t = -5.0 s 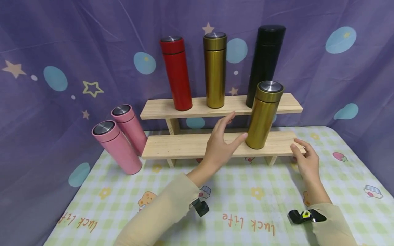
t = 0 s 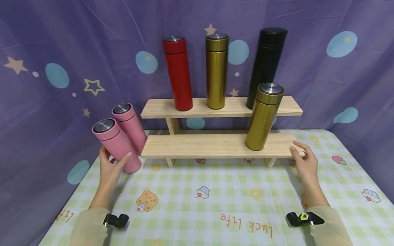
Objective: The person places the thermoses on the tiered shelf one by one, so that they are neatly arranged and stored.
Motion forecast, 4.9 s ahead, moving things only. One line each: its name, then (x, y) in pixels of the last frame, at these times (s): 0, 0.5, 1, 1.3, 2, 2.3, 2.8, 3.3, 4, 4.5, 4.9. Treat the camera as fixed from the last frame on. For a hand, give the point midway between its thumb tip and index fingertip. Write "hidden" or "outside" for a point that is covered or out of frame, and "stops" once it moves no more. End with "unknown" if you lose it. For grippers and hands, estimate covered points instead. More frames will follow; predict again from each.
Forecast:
pink thermos with steel lid: (117, 146) (117, 145) (116, 148) (114, 150) (112, 150) (116, 148) (128, 143) (142, 140) (161, 130) (180, 124) (190, 124)
left hand: (115, 147) (115, 147) (114, 149) (112, 152) (112, 153) (118, 151) (127, 146) (141, 145) (159, 135) (177, 128) (187, 127)

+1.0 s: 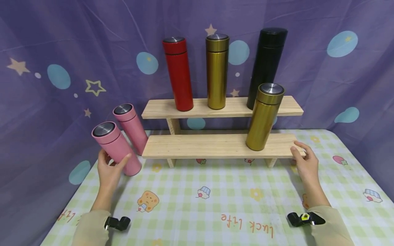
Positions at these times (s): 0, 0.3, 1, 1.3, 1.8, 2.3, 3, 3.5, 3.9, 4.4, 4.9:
pink thermos with steel lid: (117, 148) (115, 151) (114, 150) (117, 148) (129, 143) (143, 140) (162, 130) (180, 124) (190, 124) (200, 122) (211, 119)
left hand: (115, 150) (113, 152) (113, 153) (119, 151) (128, 146) (141, 145) (160, 135) (177, 128) (188, 127) (197, 125) (207, 121)

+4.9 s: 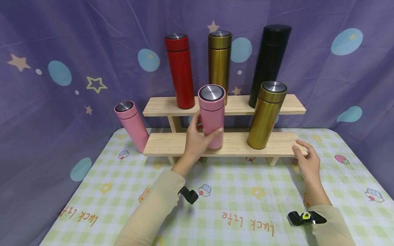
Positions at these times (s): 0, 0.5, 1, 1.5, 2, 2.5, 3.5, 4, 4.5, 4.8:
pink thermos with steel lid: (212, 117) (218, 115) (220, 115) (223, 114) stops
left hand: (209, 119) (213, 116) (216, 115) (218, 115) (219, 115) (216, 116) (187, 128) (165, 133) (151, 138) (143, 140)

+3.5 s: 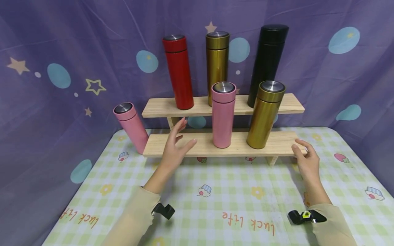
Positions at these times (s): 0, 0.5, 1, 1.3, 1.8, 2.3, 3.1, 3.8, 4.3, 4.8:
pink thermos with steel lid: (131, 128) (131, 128) (131, 128) (131, 128) (131, 128) (131, 128) (132, 127) (132, 127) (132, 128) (121, 127)
left hand: (186, 128) (164, 134) (150, 139) (142, 141) (129, 141) (124, 139) (128, 128) (129, 128) (128, 129) (117, 127)

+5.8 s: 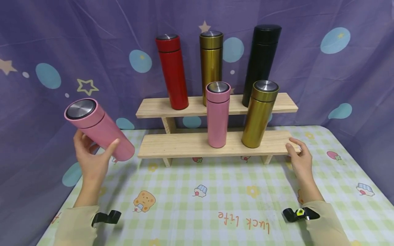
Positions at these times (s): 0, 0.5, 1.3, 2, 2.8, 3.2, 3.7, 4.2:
pink thermos with steel lid: (100, 129) (108, 124) (139, 119) (158, 119) (171, 119) (175, 120) stops
left hand: (99, 133) (106, 127) (135, 121) (154, 120) (165, 120) (170, 120) stops

